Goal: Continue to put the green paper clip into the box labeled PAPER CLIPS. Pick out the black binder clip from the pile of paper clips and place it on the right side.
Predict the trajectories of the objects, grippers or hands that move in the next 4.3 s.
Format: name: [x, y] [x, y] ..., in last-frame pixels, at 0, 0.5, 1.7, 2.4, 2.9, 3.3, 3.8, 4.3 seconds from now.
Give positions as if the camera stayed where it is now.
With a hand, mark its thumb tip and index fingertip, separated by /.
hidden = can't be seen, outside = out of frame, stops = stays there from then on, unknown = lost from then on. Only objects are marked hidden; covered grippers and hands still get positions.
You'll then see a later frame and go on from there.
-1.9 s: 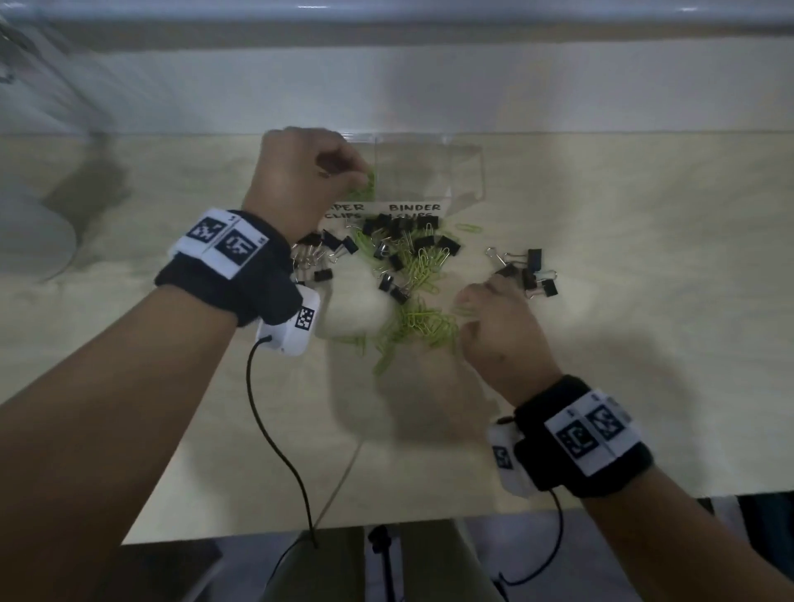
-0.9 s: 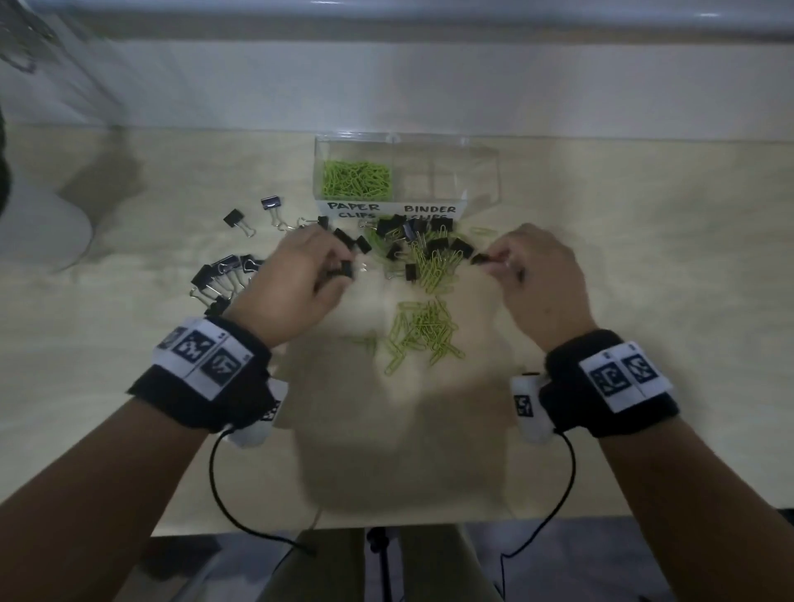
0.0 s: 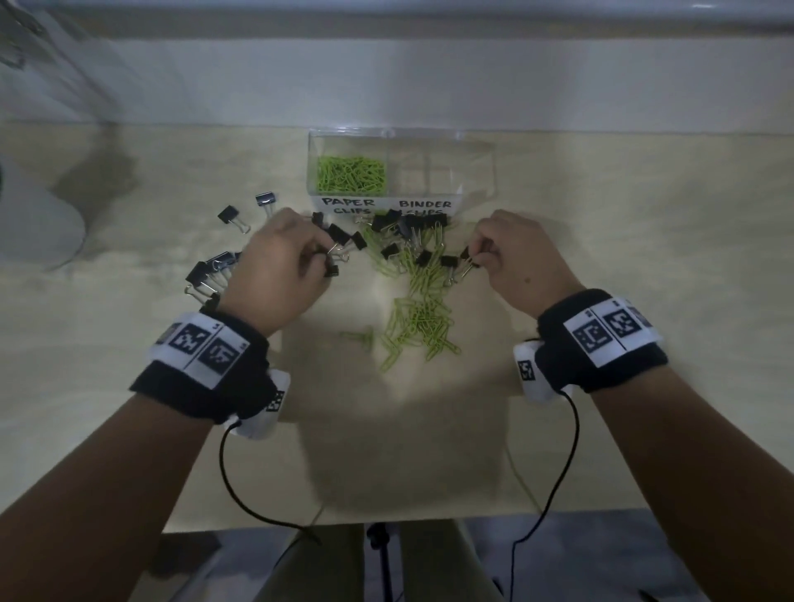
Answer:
bunch of green paper clips: [419, 324] [419, 324] [419, 324] [419, 324] [419, 324] [423, 317] [411, 300] [318, 124]
black binder clip: [468, 257] [482, 264] [497, 196] stops
left hand: [320, 257]/[331, 245] [371, 265]/[403, 243] [431, 265]/[429, 242] [396, 310]/[389, 260] [392, 342]/[382, 261] [419, 345]/[418, 298] [384, 311]/[388, 303] [315, 118]/[316, 117]
right hand: [484, 256]/[475, 259] [485, 276]/[461, 256] [458, 267]/[451, 250] [488, 238]/[474, 227] [443, 339]/[454, 271] [422, 342]/[423, 288] [432, 303]/[430, 292] [349, 159]/[343, 139]

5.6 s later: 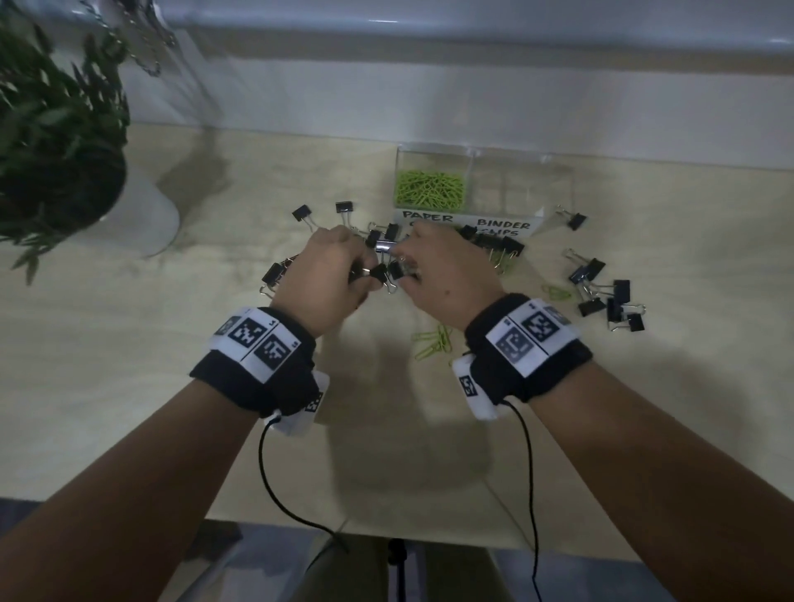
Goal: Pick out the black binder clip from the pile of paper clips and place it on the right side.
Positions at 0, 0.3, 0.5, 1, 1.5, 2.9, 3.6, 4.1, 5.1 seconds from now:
black binder clip: [376, 272] [370, 274] [369, 274] [377, 277] [332, 268] hidden hidden hidden hidden
left hand: [378, 286]/[371, 270] [368, 286]/[366, 272] [365, 283]/[362, 274] [370, 279]/[367, 272] [343, 280]/[348, 262] [440, 267]/[470, 239] [481, 284]/[473, 274] [394, 251]/[399, 234] [431, 278]/[446, 262]
right hand: [398, 272]/[388, 251] [379, 273]/[374, 262] [378, 270]/[383, 275] [385, 269]/[392, 281] [429, 262]/[438, 274] [524, 271]/[490, 247] [561, 279]/[556, 263] [526, 268]/[492, 253] [519, 256]/[491, 236]

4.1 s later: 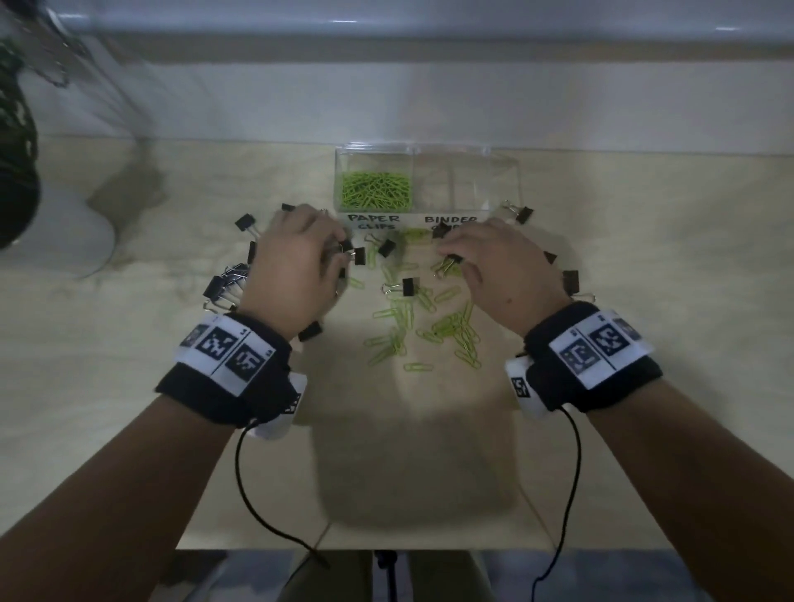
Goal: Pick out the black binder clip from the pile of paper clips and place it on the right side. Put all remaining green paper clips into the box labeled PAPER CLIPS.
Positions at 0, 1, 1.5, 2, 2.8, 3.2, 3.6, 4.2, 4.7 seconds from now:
black binder clip: [406, 287] [406, 287] hidden hidden [378, 293] [387, 290] [377, 283] [362, 273] hidden
left hand: [338, 256]/[343, 239] [379, 281]/[394, 264] [376, 271]/[384, 256] [404, 285]/[411, 260] [384, 350]/[393, 318] [394, 350]/[392, 289] [371, 306]/[374, 273] [418, 353]/[423, 319] [395, 328]/[397, 322]
right hand: [474, 265]/[439, 252] [464, 254]/[435, 235] [502, 243]/[483, 241] [466, 304]/[450, 300] [477, 316]/[431, 300] [476, 318]/[443, 299] [465, 370]/[471, 292] [439, 353]/[438, 329] [454, 304]/[449, 295]

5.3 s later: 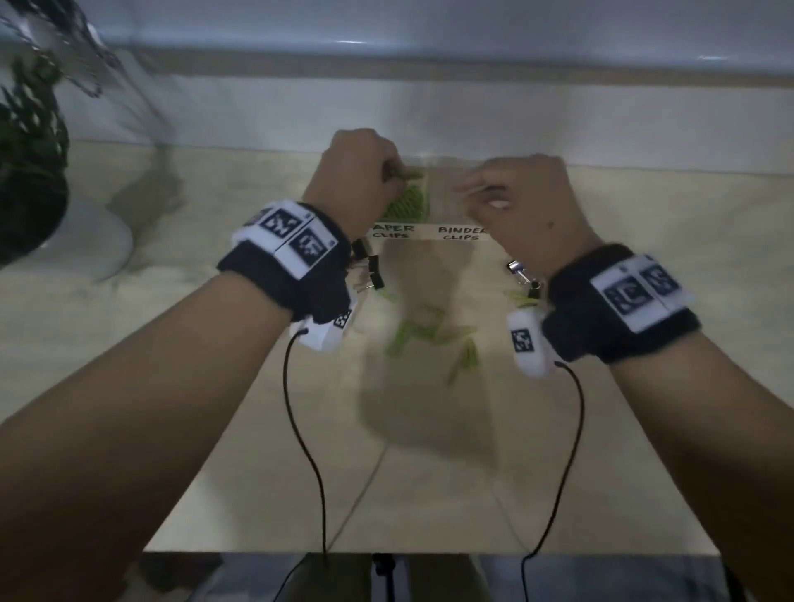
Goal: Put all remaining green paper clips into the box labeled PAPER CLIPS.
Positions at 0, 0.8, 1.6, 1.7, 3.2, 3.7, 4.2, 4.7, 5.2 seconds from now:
small bunch of green paper clips: [428, 333] [439, 330] [405, 339] [405, 339] [446, 338] [419, 266] [390, 190] hidden hidden
few green paper clips: hidden hidden hidden hidden hidden [409, 325] [409, 325] [412, 327] [416, 287]
black binder clip: hidden [403, 304] [396, 289] [398, 292] [379, 281] stops
left hand: [406, 178]/[400, 171] [407, 338]/[421, 322] [388, 303]/[404, 274] [384, 300]/[397, 275] [409, 364]/[414, 351] [410, 278]/[403, 282] [374, 190]/[370, 178] [405, 340]/[405, 327] [369, 343]/[389, 329]
right hand: [467, 202]/[453, 188] [478, 365]/[446, 333] [414, 320]/[412, 305] [422, 325]/[418, 315] [458, 342]/[459, 338] [466, 293]/[473, 300] [414, 189]/[399, 180] [451, 371]/[443, 320] [461, 346]/[447, 345]

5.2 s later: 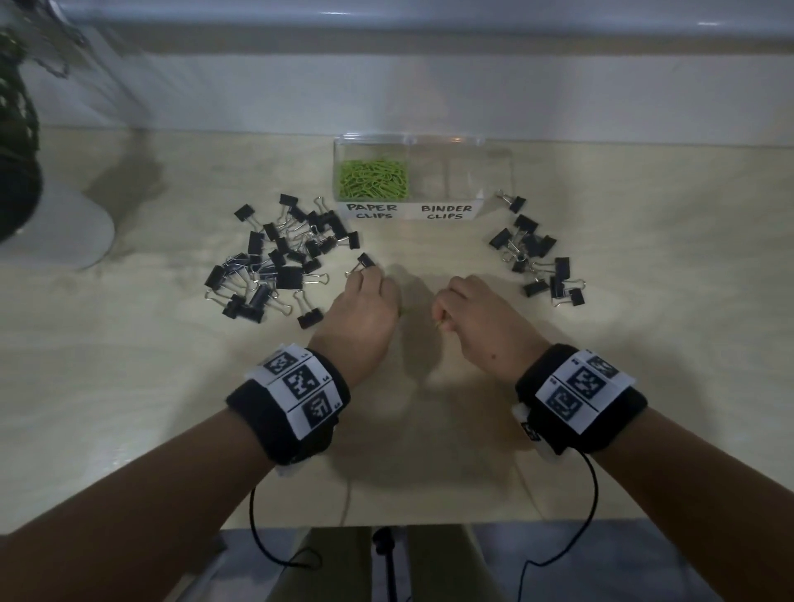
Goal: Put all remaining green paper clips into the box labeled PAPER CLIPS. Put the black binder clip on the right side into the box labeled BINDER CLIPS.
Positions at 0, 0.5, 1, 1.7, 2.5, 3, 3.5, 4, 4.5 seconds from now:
few green paper clips: [403, 265] [406, 219] [409, 166] hidden hidden hidden hidden hidden hidden
black binder clip: [365, 261] [365, 261] [365, 261] [365, 261] hidden hidden [406, 274] hidden hidden
bunch of black binder clips: [536, 258] [536, 258] [537, 263] [538, 269] [470, 158] [459, 173] [449, 185] stops
small bunch of black binder clips: hidden hidden hidden hidden hidden [524, 284] [472, 275] [461, 278] [472, 280]
left hand: [359, 324]/[378, 310] [346, 224]/[355, 211] [412, 175]/[420, 148] [526, 277]/[542, 252] [445, 216]/[452, 205] [473, 161]/[479, 140] [431, 296]/[418, 252] [414, 273]/[410, 271] [433, 286]/[428, 268]
right hand: [450, 325]/[436, 324] [429, 245]/[421, 254] [478, 208]/[486, 179] [515, 296]/[532, 263] [461, 171]/[452, 144] [541, 316]/[549, 254] [445, 299]/[463, 262] [446, 291]/[455, 267] [473, 290]/[466, 275]

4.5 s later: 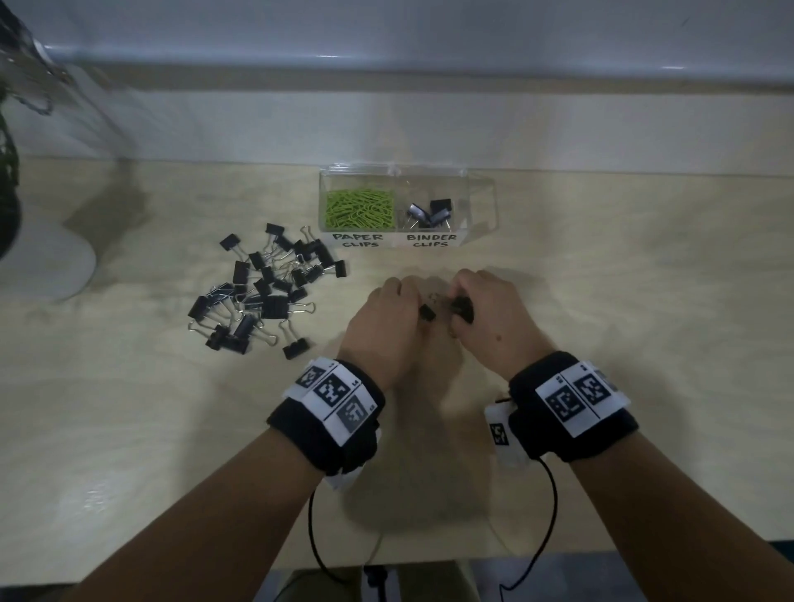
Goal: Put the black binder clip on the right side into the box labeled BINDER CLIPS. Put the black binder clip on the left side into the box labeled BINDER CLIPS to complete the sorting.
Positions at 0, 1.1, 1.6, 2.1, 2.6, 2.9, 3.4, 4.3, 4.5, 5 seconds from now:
small bunch of black binder clips: [457, 308] [429, 201] [421, 209] [421, 209] [421, 209] hidden hidden hidden hidden hidden
large bunch of black binder clips: [261, 289] [286, 276] [264, 291] [291, 321] [325, 296] [395, 207] [449, 217] [428, 211] stops
bunch of black binder clips: hidden hidden hidden [253, 231] [253, 231] [253, 231] [253, 231] [315, 310] [330, 314] [450, 181]
left hand: [417, 314]/[413, 296] [298, 267]/[291, 233] [286, 376]/[256, 269] [286, 343]/[285, 315] [291, 301]/[294, 302] [373, 221]/[374, 224] [447, 196]/[450, 195] [310, 383]/[297, 291] [319, 343]/[312, 305] [358, 267]/[363, 272]
right hand: [458, 317]/[450, 303] [426, 203]/[428, 182] [299, 358]/[313, 261] [305, 342]/[299, 315] [362, 296]/[357, 290] [426, 198]/[414, 194] [465, 252]/[444, 256] [310, 347]/[311, 296] [337, 329]/[338, 320] [418, 194]/[417, 190]

